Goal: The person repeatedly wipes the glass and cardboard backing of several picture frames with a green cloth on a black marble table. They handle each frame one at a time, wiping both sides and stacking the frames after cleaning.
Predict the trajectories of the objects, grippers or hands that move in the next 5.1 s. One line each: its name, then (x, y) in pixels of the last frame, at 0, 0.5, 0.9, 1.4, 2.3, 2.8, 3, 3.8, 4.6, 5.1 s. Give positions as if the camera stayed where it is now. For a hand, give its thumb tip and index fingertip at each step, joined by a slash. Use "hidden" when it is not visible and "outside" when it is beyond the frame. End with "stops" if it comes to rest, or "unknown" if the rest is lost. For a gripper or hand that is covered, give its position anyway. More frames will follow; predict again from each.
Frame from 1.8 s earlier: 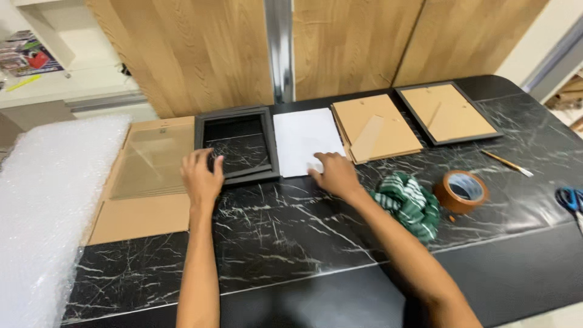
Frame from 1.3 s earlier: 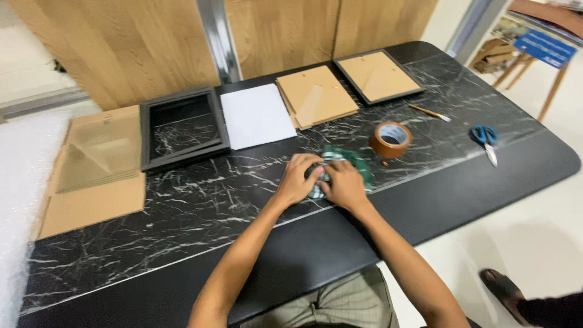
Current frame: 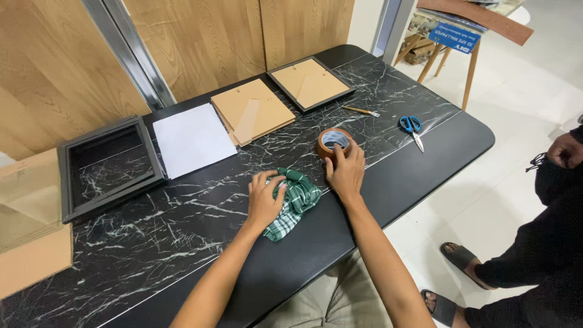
dark gray picture frame: (310, 83) (310, 83) (309, 79) (312, 82) (321, 80) (274, 132) (241, 166) (196, 234) (205, 233) (210, 230)
brown backing board with stand: (310, 83) (310, 83) (309, 80) (312, 82) (322, 81) (275, 132) (242, 164) (197, 232) (207, 232) (212, 231)
left hand: (284, 184)/(285, 180) (293, 144)/(295, 137) (309, 124)/(302, 116) (309, 113)/(299, 111) (307, 113)/(302, 109) (246, 179)/(244, 166) (211, 219)/(209, 202) (174, 286)/(162, 295) (177, 196)/(176, 191) (194, 184)/(194, 187)
right hand: (327, 159)/(336, 147) (313, 110)/(312, 109) (317, 101)/(325, 106) (318, 103)/(322, 108) (330, 104)/(341, 108) (325, 154)/(328, 161) (294, 186)/(303, 196) (251, 239)/(266, 247) (227, 200)/(234, 194) (229, 194)/(233, 191)

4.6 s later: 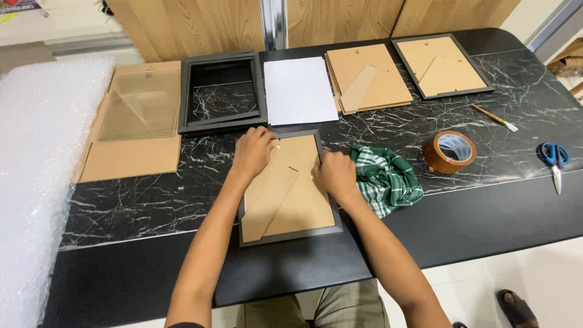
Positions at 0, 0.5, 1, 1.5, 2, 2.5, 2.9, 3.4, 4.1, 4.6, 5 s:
green plaid cloth: (385, 179) (385, 179) (385, 179) (385, 179) (385, 179) (385, 179) (385, 179) (385, 179) (392, 169) (376, 186) (361, 101)
brown backing board with stand: (286, 187) (288, 186) (288, 185) (287, 187) (288, 182) (287, 183) (287, 178) (298, 158) (328, 118) (339, 126) (315, 142)
left hand: (273, 144)/(273, 139) (286, 136)/(285, 139) (284, 135)/(282, 141) (278, 130)/(278, 136) (299, 163)/(282, 152) (294, 184)/(277, 172) (292, 185)/(277, 173) (299, 176)/(283, 156) (288, 162)/(289, 155) (322, 195)/(310, 155) (330, 198)/(326, 199)
right hand: (318, 166)/(325, 162) (320, 160)/(323, 158) (323, 163)/(325, 160) (322, 161)/(325, 160) (327, 158)/(328, 159) (333, 155)/(328, 156) (329, 159)/(329, 157) (328, 162)/(325, 151) (393, 183)/(400, 165) (380, 187)/(377, 179) (336, 136)/(343, 128)

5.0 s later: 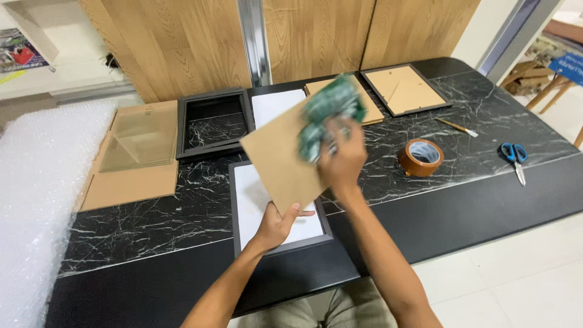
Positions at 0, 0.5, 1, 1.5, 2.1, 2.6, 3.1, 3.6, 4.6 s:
green plaid cloth: (330, 117) (356, 144) (363, 183) (363, 183) (363, 183) (363, 183) (363, 183) (363, 183) (341, 187)
brown backing board with stand: (293, 153) (251, 123) (283, 135) (279, 134) (259, 127) (336, 106) (349, 98) (346, 99) (344, 101)
left hand: (311, 201)/(308, 204) (266, 179)/(268, 175) (245, 182)/(254, 165) (248, 179)/(253, 164) (271, 188)/(244, 160) (330, 153)/(317, 127) (347, 132)/(336, 112) (345, 129)/(334, 111) (250, 192)/(245, 181)
right hand: (311, 146)/(316, 139) (352, 161)/(351, 147) (377, 148)/(343, 136) (317, 146)/(315, 132) (311, 151)/(306, 138) (362, 133)/(377, 121) (375, 120)/(387, 113) (371, 116)/(382, 111) (350, 199)/(343, 181)

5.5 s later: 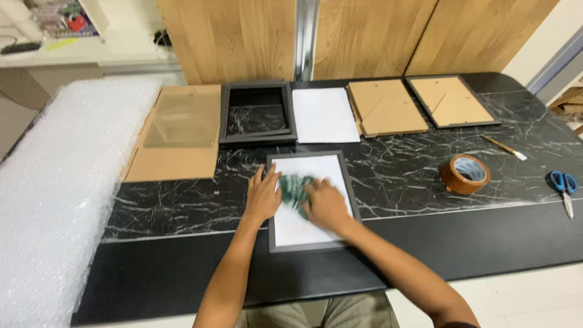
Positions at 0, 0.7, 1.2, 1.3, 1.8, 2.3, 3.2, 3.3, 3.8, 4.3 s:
green plaid cloth: (297, 193) (311, 182) (376, 187) (386, 185) (401, 188) stops
white paper sheet with faint print: (310, 200) (310, 200) (309, 200) (310, 197) (304, 178) (326, 139) (325, 112) stops
clear glass pane: hidden hidden hidden hidden (306, 219) (306, 219) (306, 219) (306, 219) (306, 219) (302, 208)
left hand: (283, 187)/(280, 175) (283, 187)/(277, 165) (283, 187)/(278, 161) (285, 185)/(282, 158) (273, 156)/(243, 131) (288, 123)/(275, 104) (322, 140)/(317, 132) (321, 140)/(315, 134) (320, 144)/(318, 136) (300, 175)/(297, 170)
right hand: (306, 202)/(309, 187) (314, 196)/(316, 184) (380, 190)/(384, 178) (382, 190)/(394, 175) (342, 188)/(340, 182) (349, 153)/(354, 141) (346, 120)/(349, 112) (342, 128)/(347, 119) (341, 142)/(343, 134) (333, 173)/(335, 162)

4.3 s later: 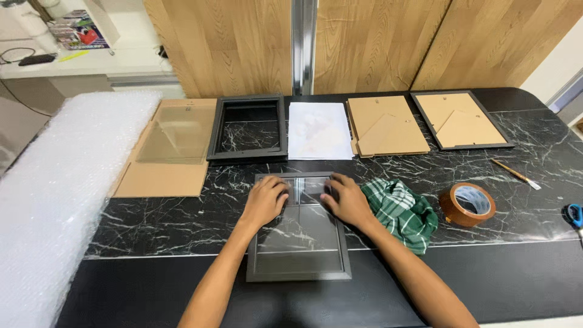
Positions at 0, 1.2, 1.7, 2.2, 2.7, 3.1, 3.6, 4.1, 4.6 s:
green plaid cloth: (401, 212) (401, 212) (401, 212) (401, 212) (401, 212) (401, 212) (434, 190) (334, 150) (297, 147)
dark gray picture frame: (298, 225) (305, 210) (304, 211) (306, 216) (305, 223) stops
clear glass pane: (298, 225) (310, 203) (308, 204) (309, 207) (309, 200) (330, 187) (345, 171) (349, 190) (328, 172)
left hand: (288, 197)/(286, 190) (261, 189)/(250, 176) (270, 199)/(261, 173) (270, 196)/(261, 170) (275, 200)/(254, 168) (299, 202)/(302, 188) (314, 189)/(318, 180) (308, 197)/(320, 191) (281, 185)/(290, 178)
right hand: (323, 197)/(326, 184) (342, 197)/(346, 187) (339, 197)/(345, 178) (330, 202)/(339, 184) (335, 203)/(347, 174) (385, 188)/(387, 170) (429, 217)/(445, 201) (331, 175)/(335, 153) (295, 171)/(291, 151)

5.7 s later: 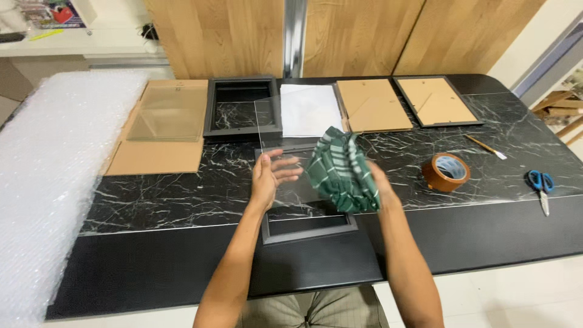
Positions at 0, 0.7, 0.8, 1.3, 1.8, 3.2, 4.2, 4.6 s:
green plaid cloth: (343, 170) (358, 156) (352, 144) (360, 153) (365, 172) (282, 168) (202, 124) (201, 115)
clear glass pane: (305, 159) (347, 146) (341, 148) (306, 170) (352, 159) (244, 157) (158, 131) (166, 115)
left hand: (262, 154)/(278, 149) (328, 201)/(346, 177) (328, 201)/(334, 180) (270, 171)/(301, 150) (326, 180)/(324, 153) (227, 217)/(201, 187) (147, 165)/(140, 148) (145, 147)/(135, 132)
right hand: (357, 161)/(351, 159) (348, 162)/(367, 133) (332, 161)/(342, 138) (345, 166)/(344, 149) (355, 170)/(361, 157) (282, 148)/(283, 150) (199, 116)/(209, 111) (193, 108)/(203, 103)

